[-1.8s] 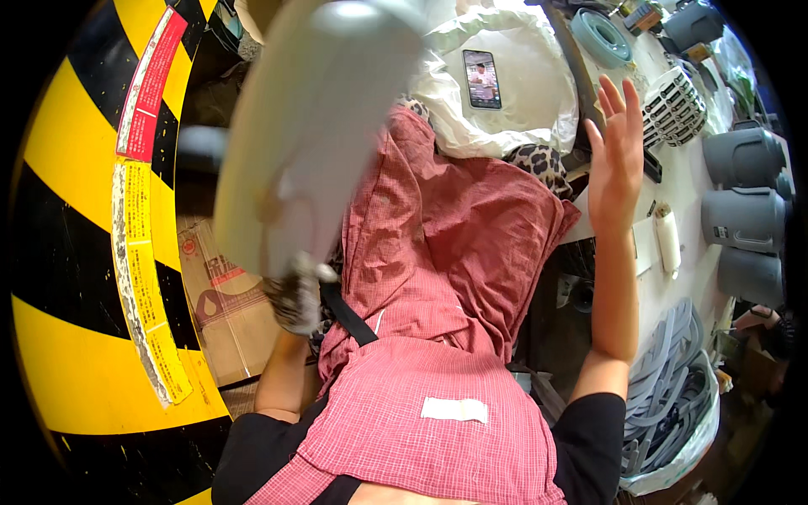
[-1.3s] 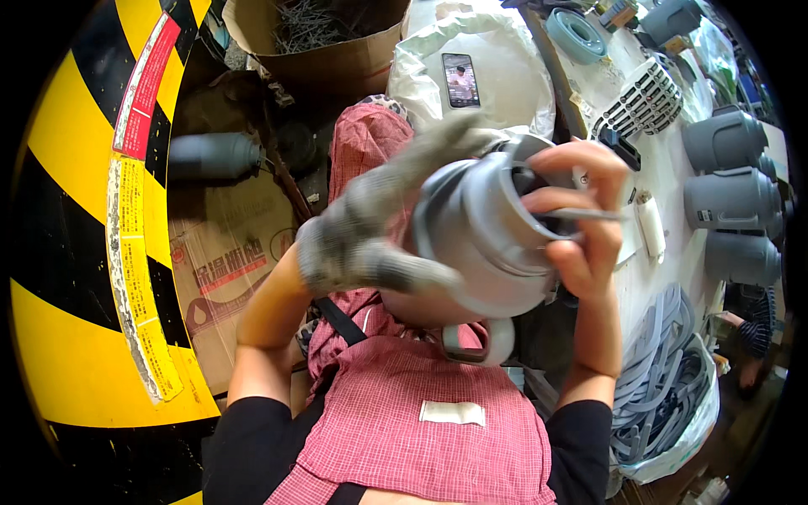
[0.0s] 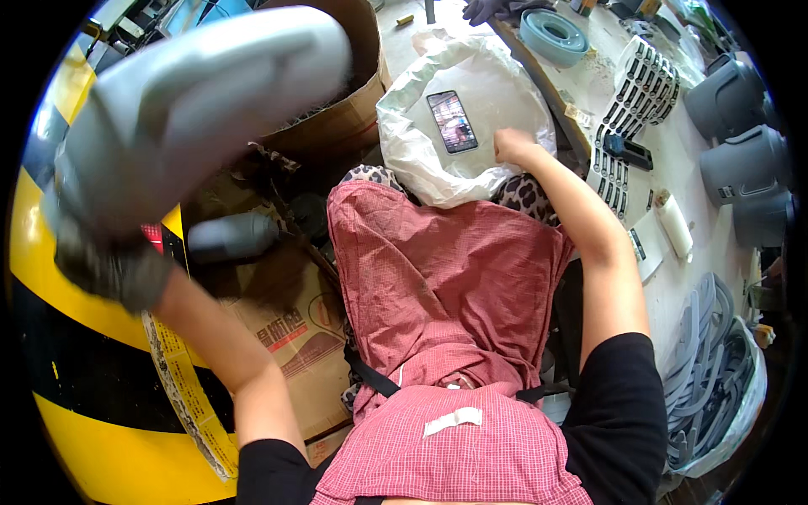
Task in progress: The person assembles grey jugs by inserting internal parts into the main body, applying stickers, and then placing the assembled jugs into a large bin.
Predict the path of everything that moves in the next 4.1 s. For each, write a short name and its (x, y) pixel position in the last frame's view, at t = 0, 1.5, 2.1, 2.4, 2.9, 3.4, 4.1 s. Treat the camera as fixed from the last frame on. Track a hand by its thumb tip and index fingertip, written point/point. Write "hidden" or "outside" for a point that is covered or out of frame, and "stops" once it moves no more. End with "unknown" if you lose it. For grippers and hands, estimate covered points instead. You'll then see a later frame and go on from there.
grey plastic jug body: (202, 114) (475, 299) (489, 298) (483, 283) (451, 310) (403, 253) (451, 281)
translucent white sealing ring: hidden (479, 320) (499, 311) (492, 292) (475, 334) hidden hidden
black and pink rectangular sticker: hidden hidden hidden hidden hidden (633, 262) (527, 351)
left hand: (64, 215)/(74, 166) (467, 322)/(442, 293) (515, 350)/(468, 284) (510, 335)/(474, 279) (491, 348)/(465, 264) (362, 193)/(384, 175) (450, 354)/(441, 289)
right hand: (500, 156)/(501, 150) (495, 291)/(475, 268) (523, 348)/(522, 327) (508, 306)/(515, 301) (481, 377)/(494, 353) (640, 245)/(649, 238) (541, 344)/(546, 331)

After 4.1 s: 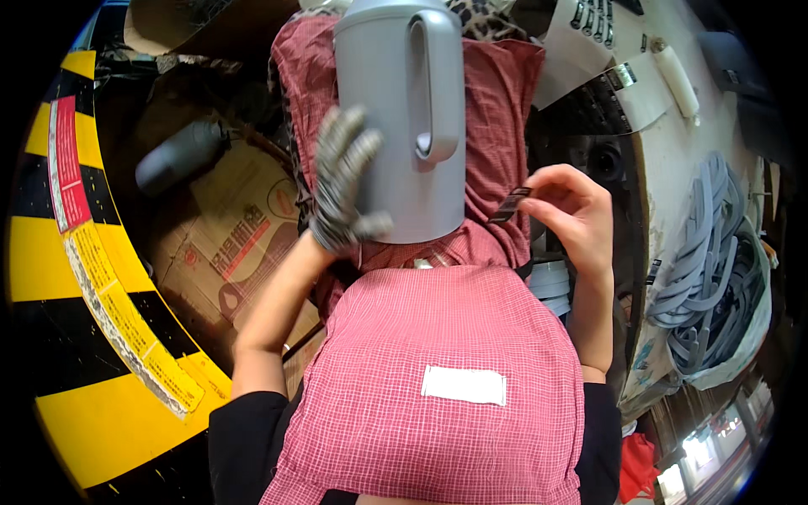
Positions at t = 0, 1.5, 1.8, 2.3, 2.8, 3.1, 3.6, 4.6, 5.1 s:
grey plastic jug body: (399, 120) (395, 115) (376, 121) (383, 121) (404, 106) stops
black and pink rectangular sticker: (510, 205) (417, 204) (445, 219) hidden hidden hidden hidden hidden hidden
strip of black logo stickers: (583, 32) (583, 32) (583, 25) (576, 23) (577, 12) (589, 27) (599, 9) (591, 27) (593, 22)
left hand: (404, 207)/(378, 121) outside outside outside outside (582, 14)/outside (608, 61)/(607, 30) (591, 31)/(588, 20) (598, 28)/(595, 21)
right hand: (527, 193)/(532, 175) (612, 12)/outside (578, 12)/outside (578, 12)/(579, 8) (589, 15)/(593, 8) outside outside (602, 15)/(602, 10) (603, 11)/(605, 8)

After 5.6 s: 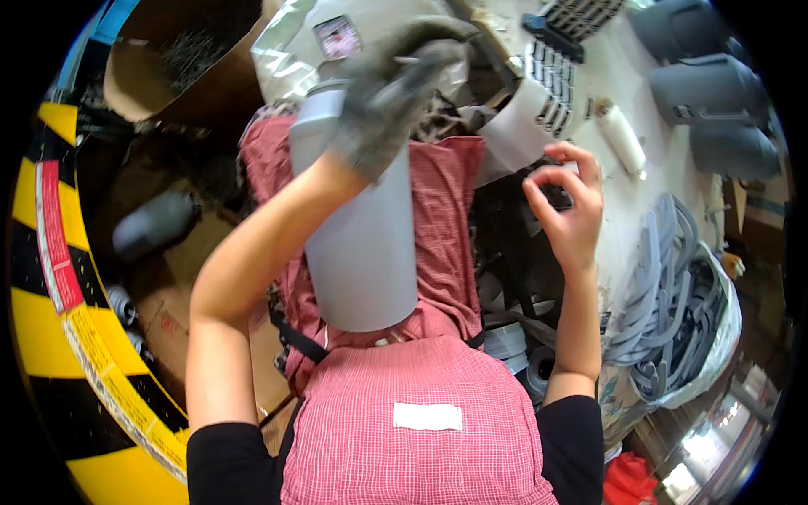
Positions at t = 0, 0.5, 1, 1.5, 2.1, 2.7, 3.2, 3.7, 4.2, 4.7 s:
grey plastic jug body: (360, 217) (360, 217) (359, 201) (357, 202) (341, 196) (304, 245) (203, 101) (208, 186) (321, 211) (345, 240)
grey threaded base cap: hidden hidden hidden hidden hidden (552, 363) (529, 326) (425, 301) (450, 268) (523, 271)
narrow black logo sticker: (535, 170) (337, 163) (351, 152) (341, 151) (296, 122) (234, 281) (155, 177) (185, 294) (226, 314) (177, 272)
left hand: (447, 70)/(459, 42) (265, 161)/(322, 162) (332, 145)/(324, 150) (315, 143)/(295, 150) (280, 35)/(286, 15) (191, 143)/(213, 115) (181, 153)/(164, 133) (189, 256)/(165, 245) (236, 266)/(216, 249) (226, 269)/(209, 258)
right hand: (531, 183)/(539, 180) (367, 167)/(379, 153) (373, 144)/(386, 133) (369, 143)/(398, 131) (517, 308)/(513, 289) (537, 382)/(533, 364) (552, 333)/(562, 298) (441, 353)/(428, 328) (464, 362)/(493, 321) (478, 335)/(501, 327)

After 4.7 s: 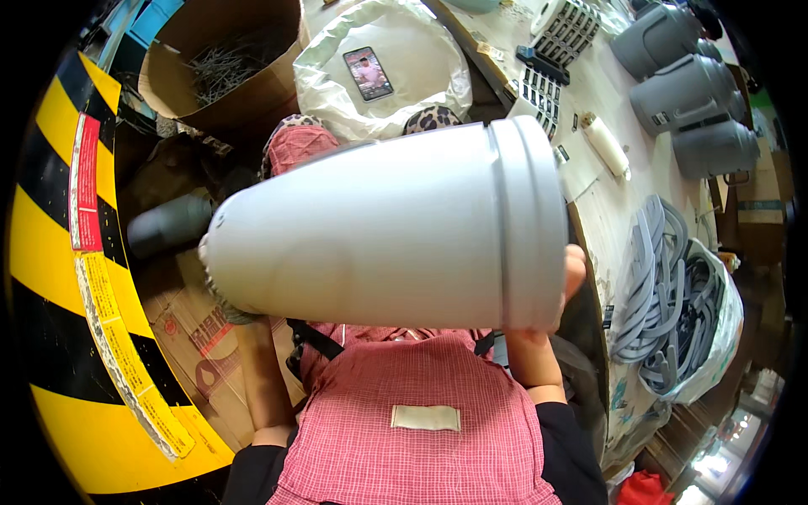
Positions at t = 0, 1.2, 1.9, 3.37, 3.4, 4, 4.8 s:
grey plastic jug body: (372, 230) (338, 229) (364, 272) (404, 302) (405, 300) (377, 274) (723, 166)
grey threaded base cap: (533, 225) (458, 237) hidden hidden hidden hidden (669, 157)
grey curved carrying handle: hidden (682, 224) (510, 80) (393, 139) (394, 137) outside (738, 210)
left hand: (252, 251)/(236, 239) (235, 259)/(235, 209) (391, 337)/(327, 316) (342, 227)/(352, 222) (341, 218)/(353, 216) (248, 178)/(288, 139) (244, 212)/(246, 204)
right hand: (499, 287)/(519, 274) (695, 238)/(694, 239) (565, 159)/(552, 91) (500, 202)/(509, 140) (492, 201)/(503, 140) (440, 95)/(409, 45) (737, 196)/(739, 206)

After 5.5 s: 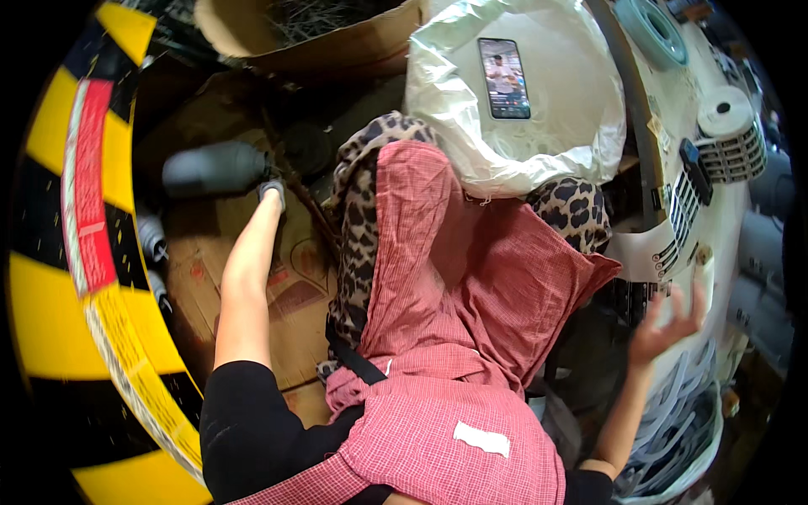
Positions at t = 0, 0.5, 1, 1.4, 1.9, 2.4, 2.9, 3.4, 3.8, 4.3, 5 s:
grey plastic jug body: (216, 169) (194, 194) (276, 298) (271, 362) (329, 371) (357, 425) outside (242, 85) outside (289, 282) outside
thin grey plastic sprue: hidden (245, 213) (237, 319) (237, 340) (309, 407) (309, 398) (311, 384) hidden hidden hidden hidden
left hand: (274, 172)/(273, 176) (234, 198)/(243, 206) (240, 301)/(238, 300) (291, 315)/(259, 252) (311, 322)/(317, 272) (341, 332)/(331, 298) (329, 298)/(314, 218) (297, 28)/outside unknown
right hand: (664, 289)/(673, 281) (564, 251)/(567, 238) (277, 338)/(229, 309) (291, 348)/(243, 336) (327, 389)/(307, 359) (348, 400)/(340, 351) (347, 300)/(154, 256) unknown

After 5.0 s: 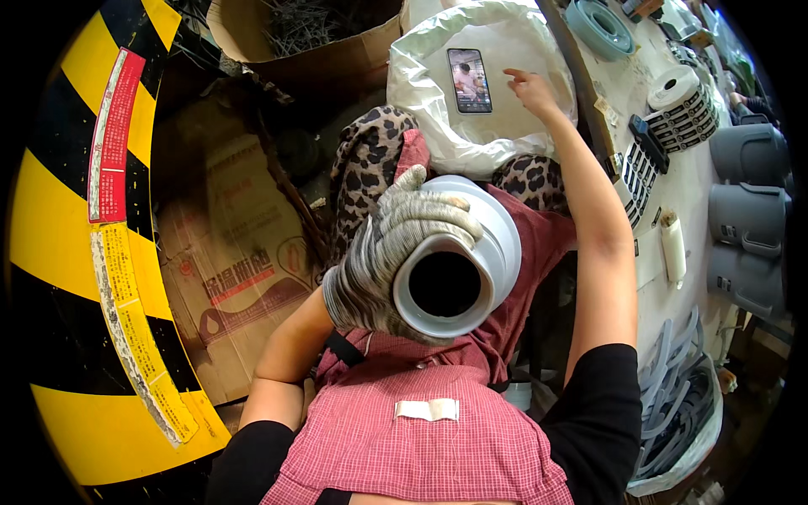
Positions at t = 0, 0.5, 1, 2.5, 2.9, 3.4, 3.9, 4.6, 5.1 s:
grey plastic jug body: (457, 252) (481, 248) (482, 250) (435, 240) (417, 240) (432, 232) (449, 244) stops
translucent white sealing ring: hidden (552, 95) (487, 289) (454, 265) hidden hidden hidden hidden hidden
black and pink rectangular sticker: hidden hidden hidden (645, 300) (633, 246) (633, 255) (563, 303) (443, 322) (434, 321)
left hand: (458, 314)/(464, 249) (457, 313)/(469, 219) (469, 296)/(471, 255) (464, 307)/(450, 289) (426, 96)/(433, 93) (454, 107)/(459, 95) (424, 325)/(421, 248) (422, 323)/(446, 322) (382, 88)/(395, 71)
right hand: (513, 78)/(508, 71) (557, 97)/(562, 96) (514, 268)/(516, 219) (552, 296)/(542, 274) (636, 242)/(648, 244) (643, 252)/(647, 251) (573, 308)/(578, 299) (463, 323)/(474, 316) (576, 274)/(578, 268)

